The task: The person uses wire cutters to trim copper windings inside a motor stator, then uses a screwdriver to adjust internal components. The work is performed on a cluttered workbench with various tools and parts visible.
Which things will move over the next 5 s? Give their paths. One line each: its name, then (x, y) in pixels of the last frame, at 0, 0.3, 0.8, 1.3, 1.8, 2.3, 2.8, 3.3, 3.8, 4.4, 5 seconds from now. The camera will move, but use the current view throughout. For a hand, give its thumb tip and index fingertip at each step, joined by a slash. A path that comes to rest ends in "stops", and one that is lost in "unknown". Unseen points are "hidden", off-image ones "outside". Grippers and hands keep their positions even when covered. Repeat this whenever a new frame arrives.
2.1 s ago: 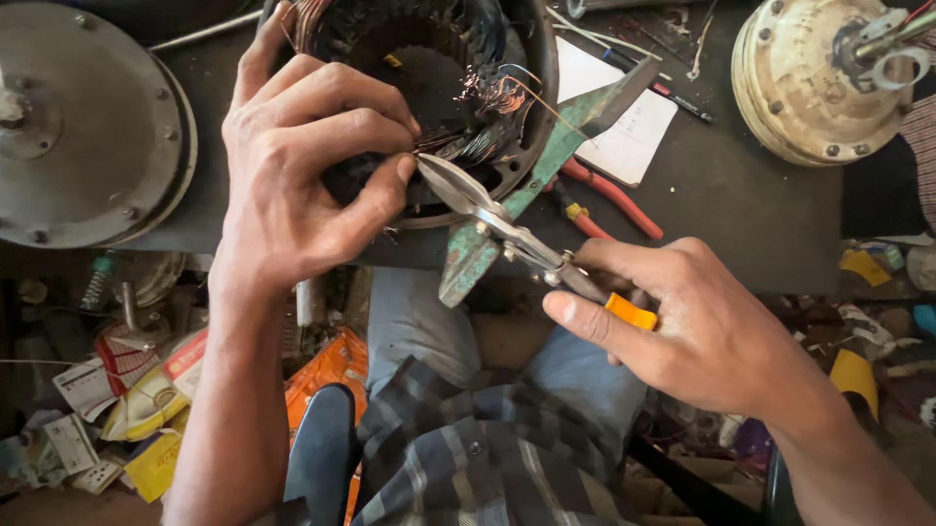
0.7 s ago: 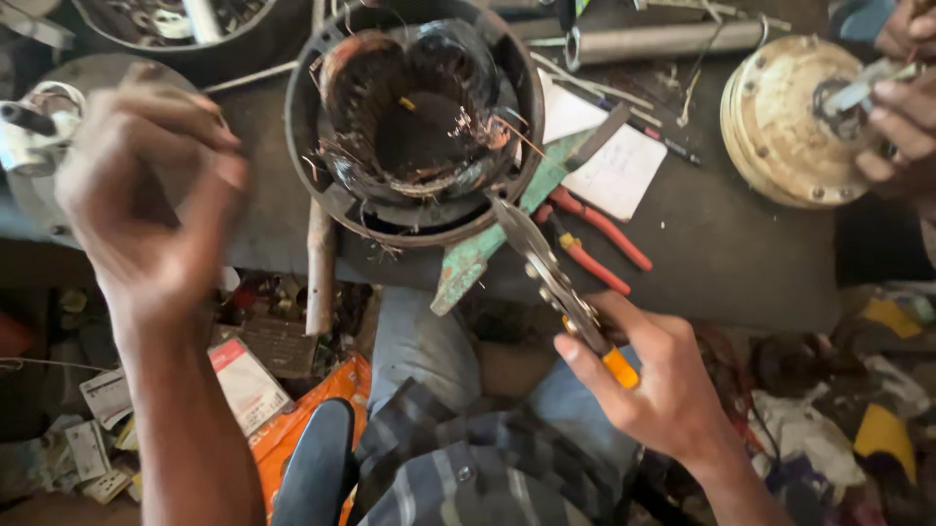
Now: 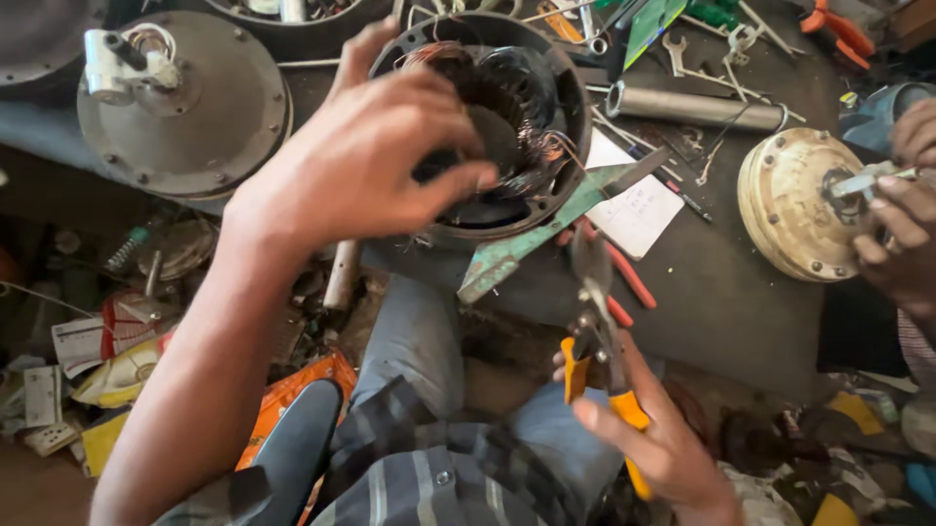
yellow-handled metal snips: (604, 348) (591, 367) (588, 337) (565, 296) (490, 297) (465, 320) (477, 327) (452, 301) (464, 306) (462, 300) (461, 294)
motor stator with copper windings in green housing: (480, 129) (467, 130) (465, 102) (465, 88) (463, 107) (425, 104) (430, 92) (433, 87) (441, 103) (450, 99) (453, 115)
left hand: (487, 186)/(476, 157) (470, 191)/(459, 175) (487, 124)/(471, 129) (471, 113)/(464, 107) (464, 137)/(455, 135) (441, 131)/(432, 134) (441, 127)/(428, 133) (441, 132)/(434, 136) (450, 135)/(442, 134) (452, 140)/(446, 142) (452, 146)/(449, 144)
right hand: (586, 406)/(578, 330) (577, 455)/(590, 324) (577, 419)/(577, 295) (625, 321)/(541, 319) (490, 318)/(512, 294) (416, 346)/(446, 340) (435, 343)/(484, 368) (425, 293)/(466, 304) (457, 315)/(477, 354) (422, 313)/(484, 322) (410, 325)/(471, 348)

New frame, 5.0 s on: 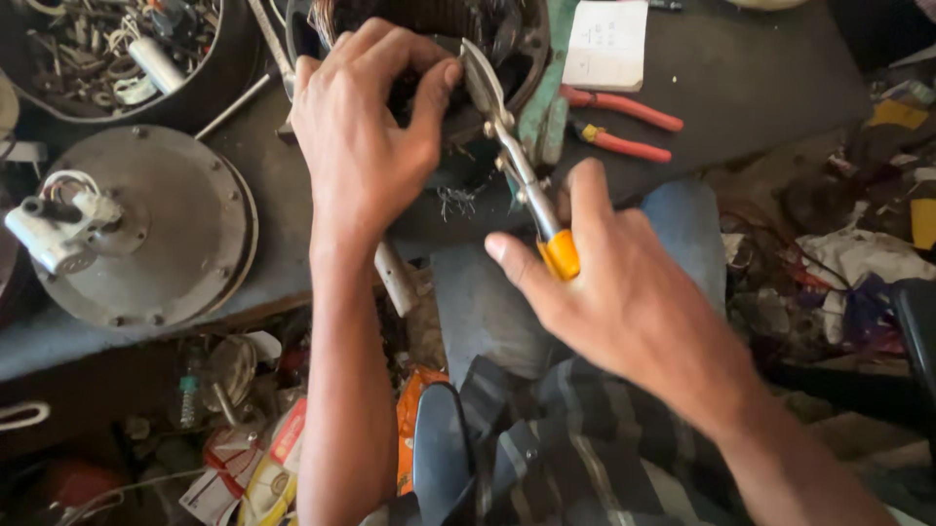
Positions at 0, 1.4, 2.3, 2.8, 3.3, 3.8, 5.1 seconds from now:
yellow-handled metal snips: (537, 205) (546, 219) (587, 266) (585, 207) (582, 208) (596, 199) (592, 180)
left hand: (440, 73)/(435, 74) (431, 71)/(426, 73) (474, 3)/outside (470, 60)/(459, 41) (450, 56)/(438, 50) (452, 62)/(434, 64) (441, 41)/(430, 44)
right hand: (515, 262)/(579, 243) (516, 235)/(573, 210) (572, 289)/(609, 262) (584, 239)/(628, 216) (584, 248)/(621, 229) (602, 230)/(635, 212) (618, 238)/(586, 171)

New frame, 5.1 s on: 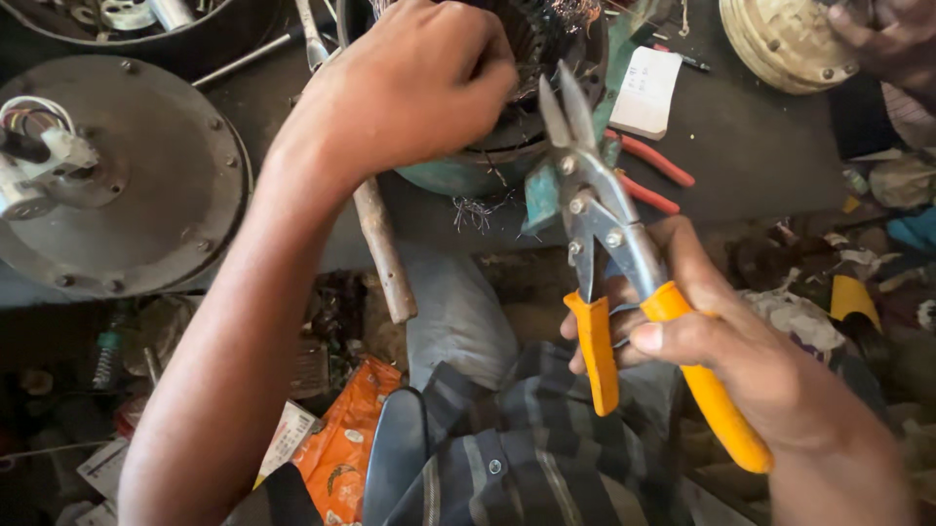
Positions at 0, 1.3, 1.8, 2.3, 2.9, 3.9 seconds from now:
yellow-handled metal snips: (623, 254) (573, 251) (558, 267) (576, 247) (548, 273) (601, 316)
left hand: (496, 67)/(480, 64) (478, 85)/(478, 67) (488, 90)/(483, 79) (483, 89)/(475, 84) (495, 98)/(487, 78) unknown
right hand: (641, 322)/(616, 241) (540, 297)/(605, 270) (514, 280)/(569, 266) (548, 279)/(606, 267) (524, 297)/(569, 285) (582, 351)/(597, 305)

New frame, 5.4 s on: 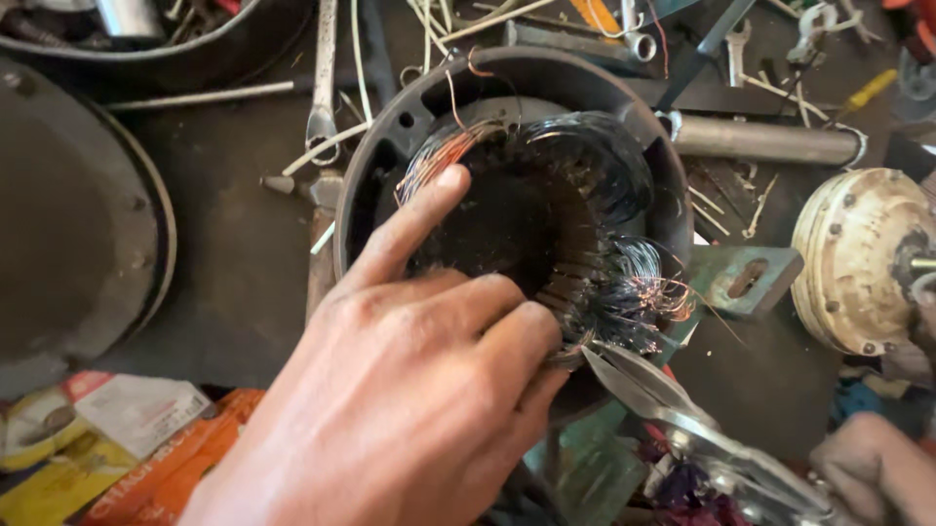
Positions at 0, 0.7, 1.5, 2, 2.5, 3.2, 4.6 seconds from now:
yellow-handled metal snips: (782, 494) (826, 525) outside outside outside (539, 517) outside
motor stator with copper windings in green housing: (512, 226) (502, 198) (514, 226) (539, 247) (545, 255) (539, 249) (548, 255)
left hand: (547, 385)/(506, 376) (499, 345)/(474, 346) (532, 354)/(512, 342) (557, 382)/(548, 360) (557, 398)/(558, 371) (559, 382)/(551, 349) (542, 387)/(547, 381)
right hand: (813, 455)/(787, 365) outside/(782, 450) outside outside outside outside outside

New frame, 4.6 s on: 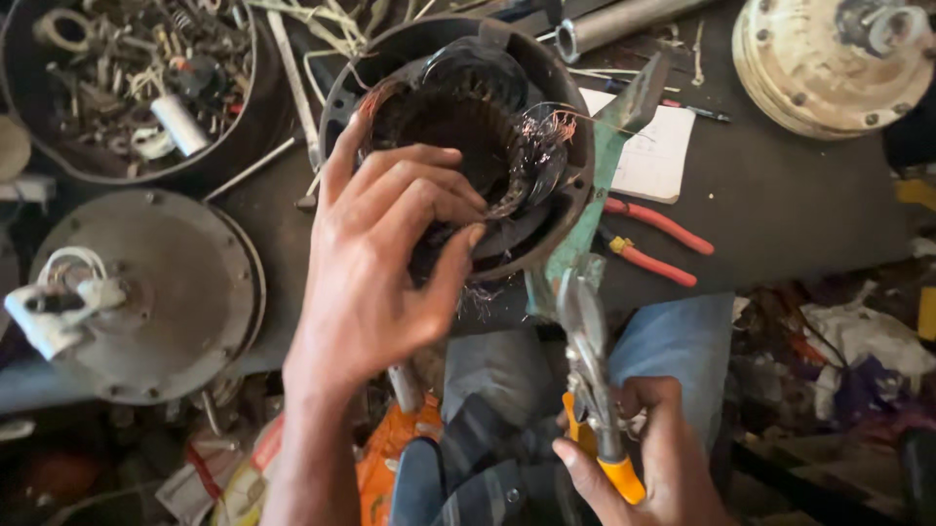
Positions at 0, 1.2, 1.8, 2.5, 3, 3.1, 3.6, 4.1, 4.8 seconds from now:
yellow-handled metal snips: (600, 421) (777, 320) (619, 376) (599, 390) (615, 363) (576, 359) (552, 379) (540, 384) (552, 360)
motor stator with copper windings in green housing: (456, 149) (454, 171) (420, 155) (415, 160) (425, 164) (426, 164) (426, 164) (441, 160) (444, 164)
left hand: (471, 228)/(467, 219) (493, 237)/(480, 211) (461, 233)/(459, 209) (452, 232)/(450, 217) (461, 232)/(451, 206) (459, 233)/(450, 205) (454, 226)/(447, 206) (459, 244)/(458, 222) (470, 230)/(462, 206)
right hand: (568, 448)/(608, 402) (752, 385)/(737, 305) (676, 457)/(653, 353) (620, 472)/(632, 388) (608, 406)/(649, 337) (583, 421)/(633, 349) (519, 434)/(580, 402) (524, 421)/(582, 394) (511, 397)/(576, 374)

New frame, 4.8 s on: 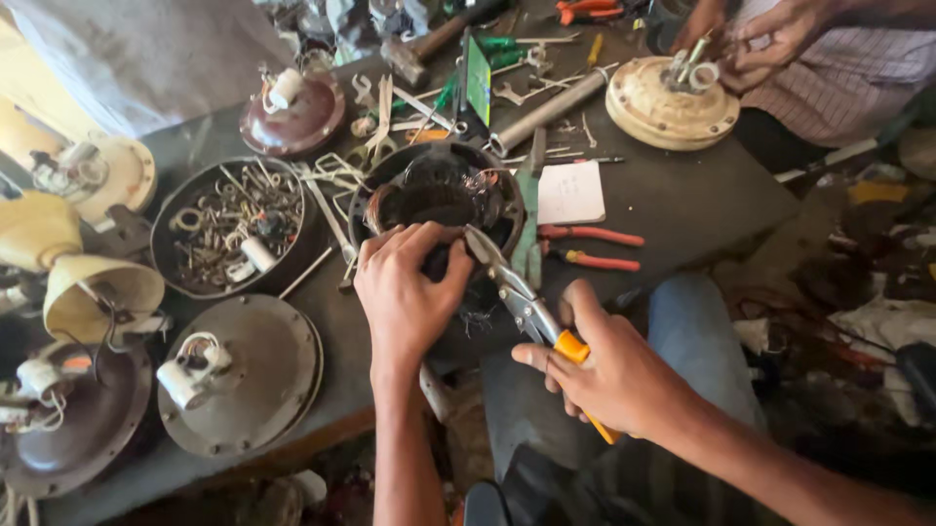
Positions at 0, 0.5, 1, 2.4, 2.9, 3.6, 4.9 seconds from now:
yellow-handled metal snips: (544, 324) (566, 367) (645, 307) (644, 239) (628, 219) (573, 303) (505, 219)
motor stator with copper windings in green housing: (436, 212) (439, 207) (441, 205) (437, 233) (359, 204) (378, 217) (384, 215)
left hand: (460, 244)/(453, 234) (471, 234)/(458, 227) (455, 241)/(441, 238) (480, 218)/(469, 208) (380, 202)/(395, 209) (410, 247)/(403, 246) (419, 249)/(414, 242)
right hand: (524, 356)/(567, 333) (550, 388)/(583, 367) (616, 339)/(637, 295) (634, 272)/(643, 220) (627, 251)/(611, 220) (558, 322)/(581, 307) (454, 203)/(526, 251)

